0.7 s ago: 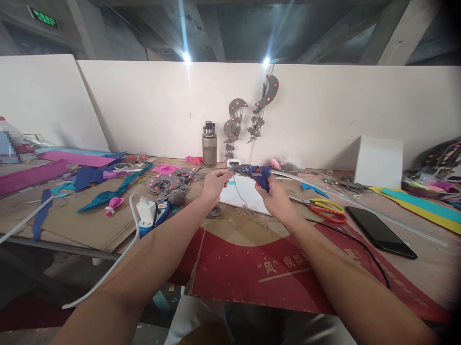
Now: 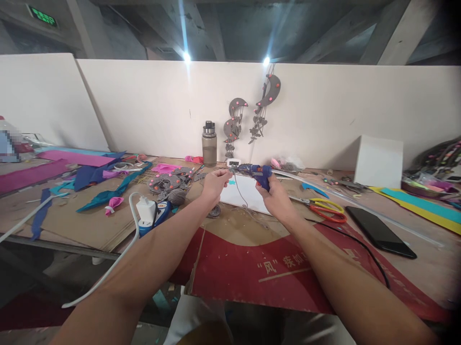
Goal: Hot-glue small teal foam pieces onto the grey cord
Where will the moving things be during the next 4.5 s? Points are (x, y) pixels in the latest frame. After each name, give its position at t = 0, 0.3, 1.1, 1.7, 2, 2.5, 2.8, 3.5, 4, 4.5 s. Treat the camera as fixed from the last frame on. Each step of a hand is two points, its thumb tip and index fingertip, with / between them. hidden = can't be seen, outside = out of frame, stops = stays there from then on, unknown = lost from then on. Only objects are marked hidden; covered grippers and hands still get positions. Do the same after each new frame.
grey cord with small foam piece: (238, 187) (235, 186) (244, 194) (255, 200) (258, 201) (259, 202) (259, 202) (256, 202) stops
left hand: (235, 173)/(231, 177) (231, 172)/(226, 175) (244, 182)/(242, 183) (252, 186)/(248, 185) (254, 187)/(250, 187) (254, 188)/(250, 189) (255, 189)/(252, 189) (253, 188)/(251, 189) (256, 191)/(252, 193) (253, 189)/(249, 192)

